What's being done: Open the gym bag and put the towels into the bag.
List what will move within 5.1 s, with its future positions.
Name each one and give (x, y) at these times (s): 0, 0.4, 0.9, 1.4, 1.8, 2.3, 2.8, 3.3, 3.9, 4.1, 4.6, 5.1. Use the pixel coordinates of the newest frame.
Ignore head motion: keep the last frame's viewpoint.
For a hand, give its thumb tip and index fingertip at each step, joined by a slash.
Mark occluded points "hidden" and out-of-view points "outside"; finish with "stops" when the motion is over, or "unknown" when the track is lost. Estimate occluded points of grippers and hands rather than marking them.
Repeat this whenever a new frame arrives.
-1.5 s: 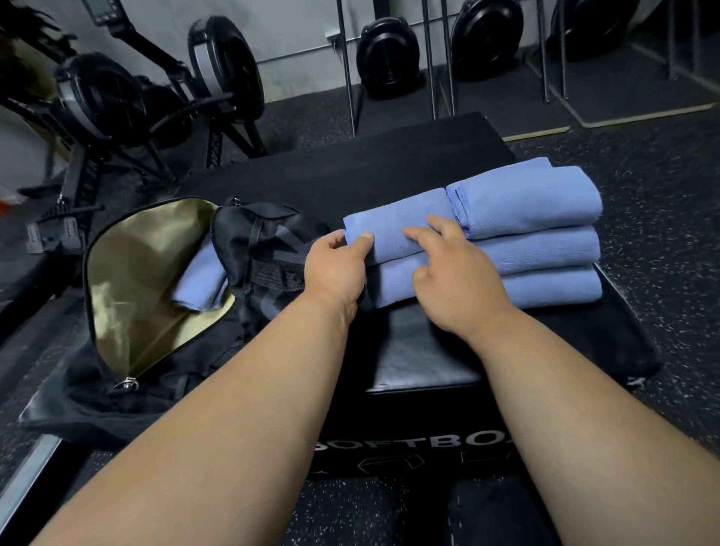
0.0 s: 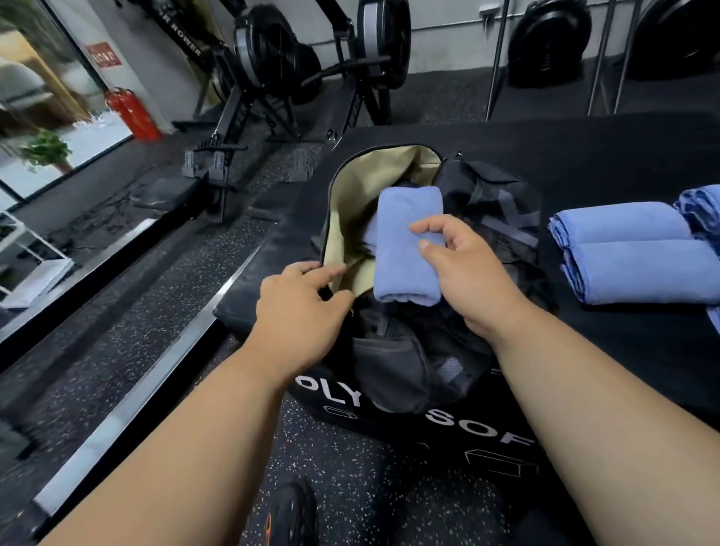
black gym bag with tan lining: (422, 281) (416, 267) (404, 270) (417, 279) (426, 272) (426, 272) (426, 272) (426, 272) (426, 272) (426, 272) (426, 272) (412, 290)
rolled blue towel: (407, 244) (355, 248) (346, 264) (366, 264) stops
rolled blue towel: (647, 271) (647, 271) (647, 271) (647, 271) (647, 271) (647, 271) (636, 271) (616, 282) (488, 294) (432, 263) (366, 286) (349, 291)
left hand: (350, 289)/(350, 274) (316, 291)/(325, 246) (302, 302)/(316, 249) (315, 308)/(326, 262) (442, 289)/(445, 258) (604, 305)/(611, 292) (611, 273)/(613, 278) (613, 269)/(609, 247) (465, 252)/(443, 212) (440, 277)/(426, 262) (362, 296)/(351, 276) (341, 299)/(332, 279)
right hand: (424, 244)/(410, 230) (371, 256)/(355, 237) (365, 286)/(342, 268) (405, 284)/(373, 265) (508, 249)/(472, 248) (665, 275)/(631, 254) (683, 286)/(639, 253) (637, 267)/(619, 245) (509, 284)/(477, 275) (455, 257)/(435, 261) (423, 248)/(421, 202) (415, 231)/(430, 238)

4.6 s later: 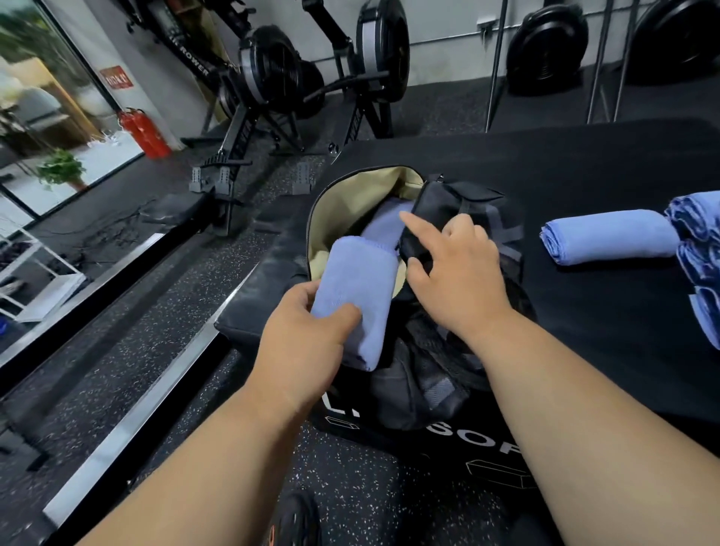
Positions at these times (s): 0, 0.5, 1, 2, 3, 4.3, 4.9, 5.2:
black gym bag with tan lining: (405, 298) (402, 301) (410, 298) (428, 285) (433, 283) (428, 293) stops
rolled blue towel: (357, 298) (341, 303) (374, 256) (471, 260) (489, 271) (489, 264) stops
left hand: (352, 308)/(342, 289) (332, 311)/(323, 292) (361, 266)/(362, 263) (463, 268)/(465, 261) (498, 274)/(495, 269) (478, 231)/(486, 221) (558, 246)/(569, 233) (557, 258)/(570, 244)
right hand: (413, 260)/(411, 215) (405, 243)/(421, 250) (474, 265)/(480, 272) (533, 276)/(517, 214) (551, 263)/(517, 238) (614, 224)/(593, 209) (602, 266)/(595, 236) (618, 244)/(621, 237)

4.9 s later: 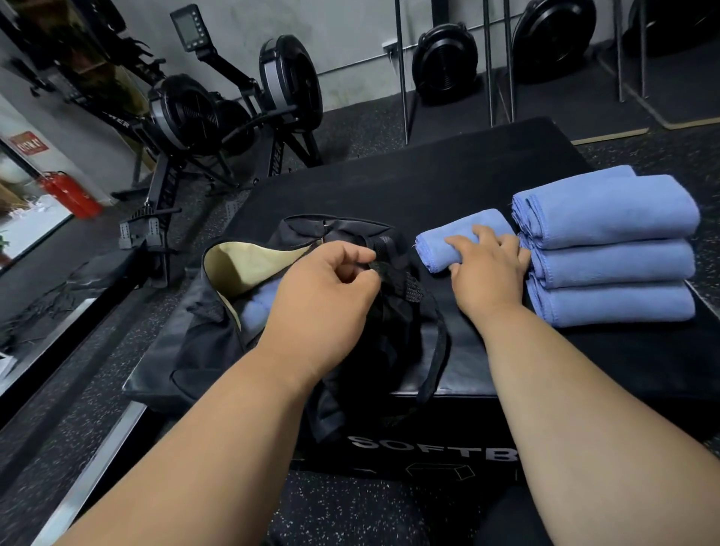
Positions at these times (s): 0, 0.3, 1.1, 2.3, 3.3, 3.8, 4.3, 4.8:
black gym bag with tan lining: (309, 321) (309, 321) (309, 321) (287, 341) (292, 333) stops
rolled blue towel: (464, 239) (459, 237) (312, 250) (274, 318) (304, 291) (305, 278) (311, 287) (314, 284)
left hand: (369, 272)/(375, 259) (368, 282)/(375, 269) (332, 298)/(313, 256) (265, 326)/(268, 335) (305, 314)/(304, 317) (291, 290)/(291, 293) (302, 315)/(300, 313) (310, 301)/(310, 311)
right hand: (460, 267)/(451, 242) (457, 249)/(461, 242) (347, 232)/(339, 242) (318, 299)/(323, 267) (354, 283)/(343, 247) (369, 277)/(348, 244) (370, 280)/(353, 244) (364, 282)/(352, 242)

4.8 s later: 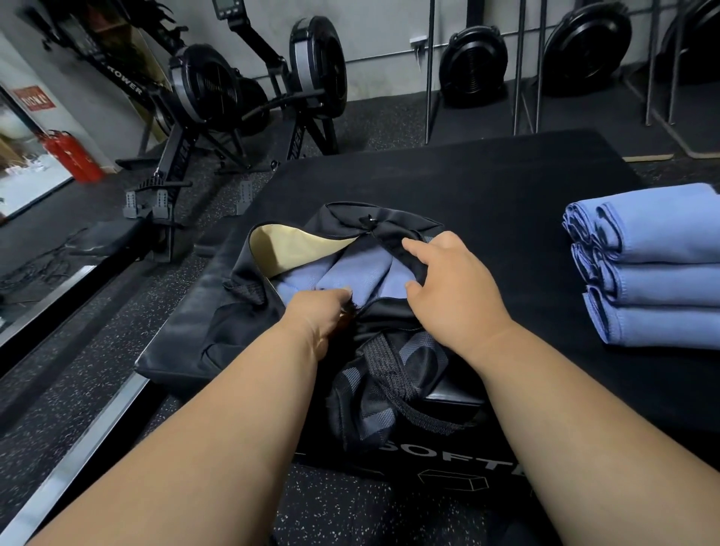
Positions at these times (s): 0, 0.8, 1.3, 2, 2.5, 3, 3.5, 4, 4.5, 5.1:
black gym bag with tan lining: (349, 326) (371, 319) (371, 319) (371, 319) (371, 319) (340, 336) (347, 339) (368, 344) (360, 344) (357, 341)
rolled blue towel: (661, 229) (661, 229) (614, 229) (467, 264) (367, 274) (268, 283) (329, 285) (355, 307) (362, 340) (367, 358)
left hand: (350, 291)/(348, 302) (576, 263)/(564, 250) (640, 219)/(638, 243) (512, 249)/(527, 239) (371, 249)/(394, 250) (236, 262)/(246, 244) (315, 262)/(322, 244) (363, 278)/(366, 264) (376, 336)/(378, 326) (371, 340)/(372, 353)
right hand: (419, 277)/(409, 233) (637, 220)/(632, 204) outside (592, 248)/(578, 221) (408, 287)/(397, 285) (345, 324)/(364, 310) (378, 382)/(368, 377) (403, 396)/(389, 392) (409, 401)/(393, 394) (414, 401)/(398, 402)

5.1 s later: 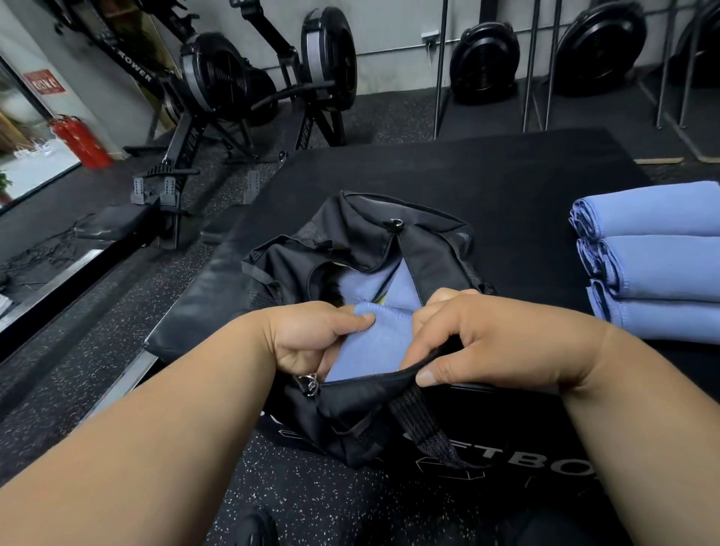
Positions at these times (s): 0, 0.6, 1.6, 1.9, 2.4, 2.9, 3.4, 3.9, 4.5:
black gym bag with tan lining: (366, 321) (368, 322) (364, 327) (367, 326) (378, 304) (378, 304) (378, 304) (378, 304) (356, 335)
rolled blue towel: (371, 343) (382, 342) (387, 331) stops
rolled blue towel: (661, 267) (661, 267) (661, 267) (661, 267) (661, 267) (662, 264) (606, 273) (507, 281) (376, 271)
left hand: (377, 324)/(377, 338) (379, 349)/(394, 317) (371, 353)/(372, 335) (367, 292)/(363, 276) (532, 260)/(529, 244) (648, 266)/(646, 273) (611, 242)/(577, 240) (531, 230)/(527, 212) (319, 354)/(332, 357)
right hand: (419, 379)/(404, 379) (421, 382)/(404, 381) (412, 377)/(394, 373) (414, 353)/(395, 328) (579, 251)/(568, 261) (685, 263)/outside (694, 247)/(683, 239) (550, 272)/(522, 237) (390, 276)/(366, 251)

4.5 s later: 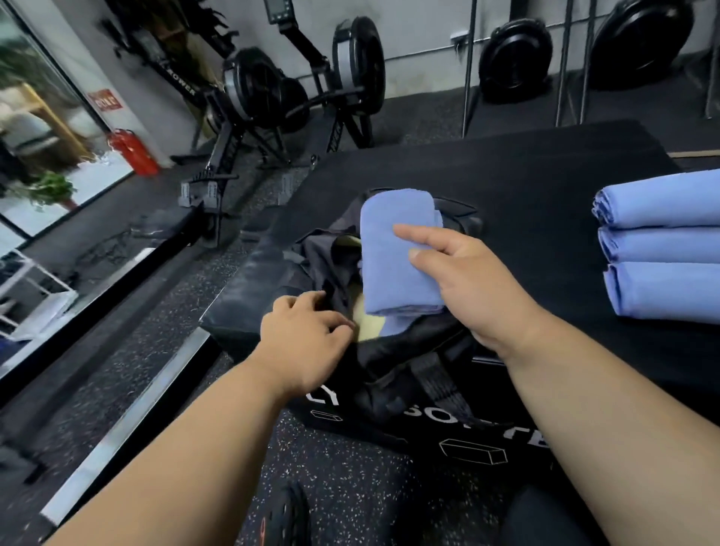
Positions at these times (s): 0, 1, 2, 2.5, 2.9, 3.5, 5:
black gym bag with tan lining: (382, 310) (380, 302) (385, 307) (388, 290) (388, 290) (388, 290) (385, 307)
rolled blue towel: (401, 252) (361, 293) (359, 309) (364, 306) (368, 303) (368, 303) hidden
rolled blue towel: (666, 290) (666, 290) (666, 290) (666, 290) (668, 291) (634, 316) (398, 290)
left hand: (350, 323)/(361, 329) (312, 321)/(302, 335) (310, 325)/(309, 307) (417, 297)/(414, 285) (577, 306)/(564, 287) (603, 282)/(559, 282) (336, 265)/(332, 235)
right hand: (412, 253)/(392, 232) (342, 299)/(334, 309) (372, 309)/(364, 326) (484, 244)/(460, 239) (680, 253)/(668, 237) (637, 290)/(648, 281) (406, 261)/(388, 252)

